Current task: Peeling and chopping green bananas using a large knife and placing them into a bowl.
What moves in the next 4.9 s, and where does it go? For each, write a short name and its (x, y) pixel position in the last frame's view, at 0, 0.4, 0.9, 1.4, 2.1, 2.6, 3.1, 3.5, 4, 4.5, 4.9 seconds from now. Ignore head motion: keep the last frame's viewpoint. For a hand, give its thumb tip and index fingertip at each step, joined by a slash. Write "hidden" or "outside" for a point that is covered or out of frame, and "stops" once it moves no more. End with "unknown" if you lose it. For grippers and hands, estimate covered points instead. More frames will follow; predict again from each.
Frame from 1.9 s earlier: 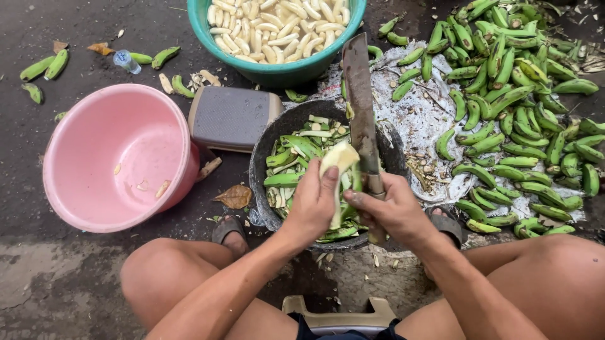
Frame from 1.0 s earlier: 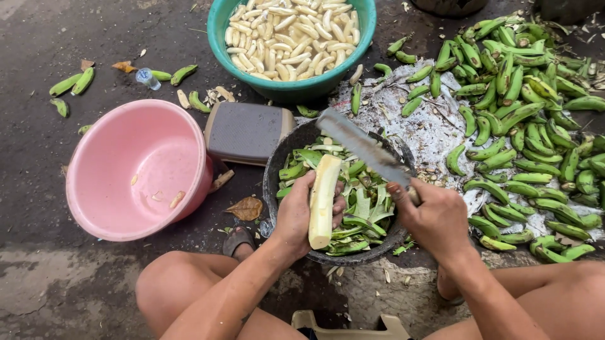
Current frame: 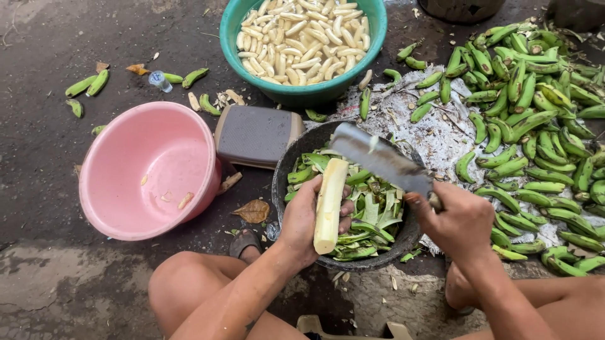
large cleaver knife: (382, 161) (348, 227) (348, 206) (339, 234) (358, 198) (346, 233) (362, 195) (415, 172) (423, 140) (410, 161) (418, 155)
peeled banana: (330, 206) (316, 175) (323, 181) (311, 177) (323, 193) (315, 185) (326, 207) (326, 208) (327, 48) hidden hidden
left hand: (326, 176)/(343, 176) (300, 154)/(327, 156) (310, 158)/(332, 161) (303, 154)/(326, 150) (312, 162)/(337, 162) (291, 153)/(325, 153) (307, 165)/(340, 165) (312, 171)/(345, 178) (307, 126)/(326, 123) (344, 161)/(337, 156) (320, 203)/(326, 191)
right hand: (411, 205)/(426, 211) (386, 251)/(383, 255) (384, 240)/(403, 243) (380, 247)/(397, 246) (394, 226)/(413, 221) (385, 248)/(401, 241) (395, 224)/(404, 225) (410, 186)/(408, 230) (441, 182)/(409, 211) (418, 196)/(384, 224) (412, 195)/(390, 216)

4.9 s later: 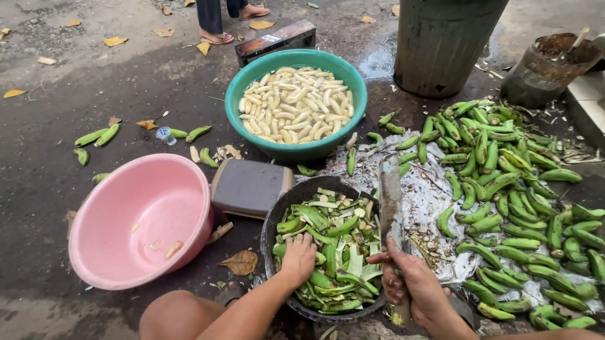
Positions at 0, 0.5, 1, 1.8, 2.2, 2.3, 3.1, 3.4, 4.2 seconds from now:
large cleaver knife: (391, 208) (392, 207) (385, 205) (358, 235) (358, 241) (353, 243) (344, 284) (343, 279) (344, 275)
thick green banana: (299, 254) (329, 214) (324, 229) (325, 248) (328, 250) (326, 250) (341, 253) (351, 251) (365, 257)
left hand: (307, 254)/(314, 242) (351, 221)/(335, 205) (353, 239)/(336, 218) (354, 270)/(338, 244) (356, 269)/(344, 242) (357, 269)/(348, 233) (351, 288)/(362, 241) (356, 282)/(356, 242) (367, 292)/(370, 251)
right hand: (388, 245)/(369, 264) (384, 251)/(370, 257) (387, 246)/(375, 250) (377, 265)/(358, 269) (379, 267)/(362, 280) (377, 268)/(363, 283) (378, 297)/(397, 303) (374, 291)/(390, 297) (377, 286)/(388, 292)

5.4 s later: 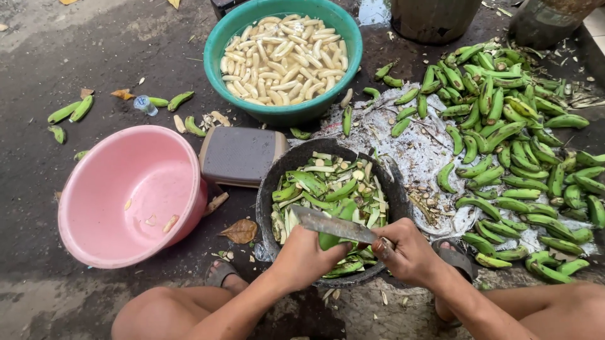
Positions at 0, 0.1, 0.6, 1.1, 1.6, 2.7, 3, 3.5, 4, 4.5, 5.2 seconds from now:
large cleaver knife: (338, 227) (337, 230) (361, 206) (348, 224) (345, 229) (355, 218) (347, 224) (338, 237) (355, 218) (345, 233) (354, 223)
thick green banana: (337, 227) (340, 230) (313, 202) (290, 198) (285, 199) (300, 193) (293, 193) (253, 174) (305, 191) (280, 182) (302, 186)
left hand: (349, 246)/(352, 225) (347, 253)/(351, 240) (322, 214)/(318, 188) (310, 202)/(301, 183) (302, 204)/(296, 184) (301, 197)/(308, 175) (296, 197)/(303, 175) (223, 158)/(241, 150) (292, 187)/(318, 174) (249, 167)/(281, 153) (292, 183)/(313, 166)
right hand: (373, 248)/(376, 260) (373, 250)/(384, 264) (392, 230)/(361, 267) (380, 247)/(354, 282) (373, 248)/(353, 288) (391, 243)/(363, 285) (380, 247)/(358, 287) (373, 253)/(368, 294) (390, 244)/(364, 287) (380, 254)/(370, 296) (388, 249)/(364, 293)

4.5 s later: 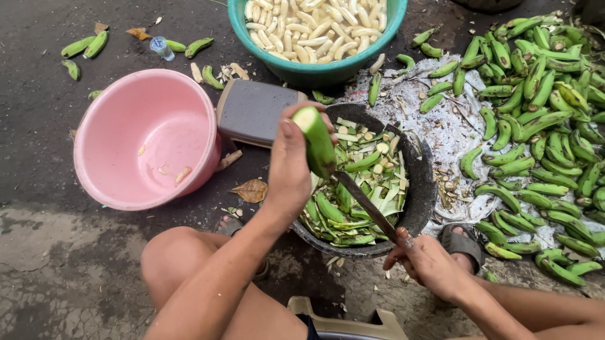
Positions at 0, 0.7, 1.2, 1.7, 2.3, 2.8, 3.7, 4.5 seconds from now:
large cleaver knife: (367, 206) (379, 197) (370, 207) (405, 189) (409, 185) (412, 182) stops
thick green banana: (316, 142) (340, 148) (309, 137) (324, 149) (330, 155) (332, 153) (331, 159) (325, 154)
left hand: (285, 120)/(320, 110) (332, 143)/(354, 128) (281, 108)/(302, 102) (308, 120)/(322, 115) (318, 126)/(332, 128) (319, 123)/(333, 130) (323, 128)/(334, 131) (320, 124)/(327, 127)
right hand: (402, 231)/(383, 271) (415, 228)/(379, 267) (408, 231)/(387, 271) (432, 225)/(381, 257) (435, 222)/(379, 253) (436, 214)/(381, 244) stops

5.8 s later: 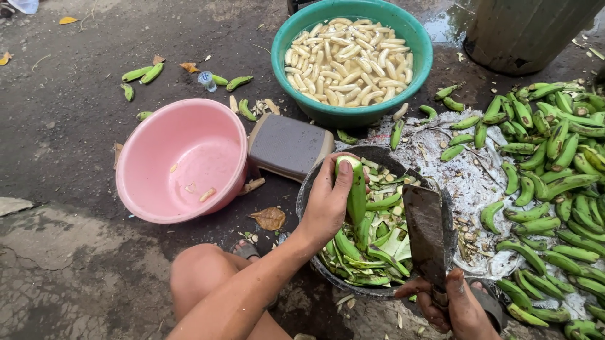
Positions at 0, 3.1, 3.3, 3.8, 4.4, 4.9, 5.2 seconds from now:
large cleaver knife: (425, 236) (523, 173) (534, 172) (480, 185) (398, 237) (386, 240) (392, 241)
thick green banana: (354, 191) (433, 224) (443, 218) (402, 211) (357, 196) (359, 189) (338, 165)
right hand: (451, 268)/(396, 291) (445, 240)/(444, 227) (451, 237)/(460, 238) (441, 236)/(423, 223) (430, 269)/(385, 294) (416, 270)/(381, 304) (429, 270)/(393, 302)

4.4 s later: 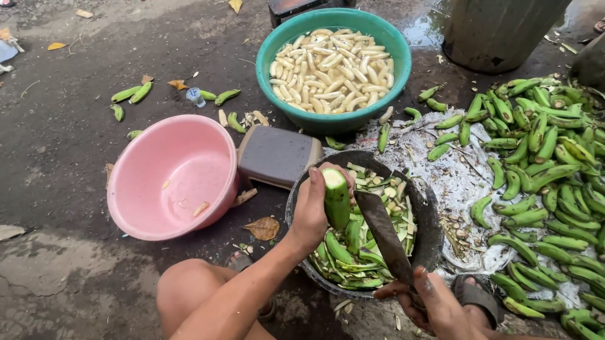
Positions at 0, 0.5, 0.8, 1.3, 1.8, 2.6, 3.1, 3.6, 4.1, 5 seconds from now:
large cleaver knife: (385, 237) (373, 241) (379, 241) (382, 229) (369, 239) (369, 229) (385, 227) (381, 223) (454, 173) (440, 137)
thick green banana: (336, 198) (335, 192) (315, 170) (344, 183) (314, 164) (339, 176) (324, 177) (340, 180) (377, 215) (375, 209)
left hand: (318, 169)/(351, 185) (315, 173)/(350, 179) (287, 145)/(320, 150) (332, 176)/(357, 171) (278, 133)/(321, 132) (326, 166)/(345, 159) (300, 149)/(332, 145) (334, 168)/(354, 165) (381, 211)/(387, 201) (381, 208)/(381, 193)
right hand: (416, 266)/(376, 294) (402, 268)/(372, 304) (414, 267)/(384, 302) (414, 257)/(384, 297) (402, 262)/(381, 305) (399, 259)/(372, 290) (417, 257)/(381, 299) (410, 253)/(372, 290) (388, 241)/(394, 218) (391, 214)/(387, 217)

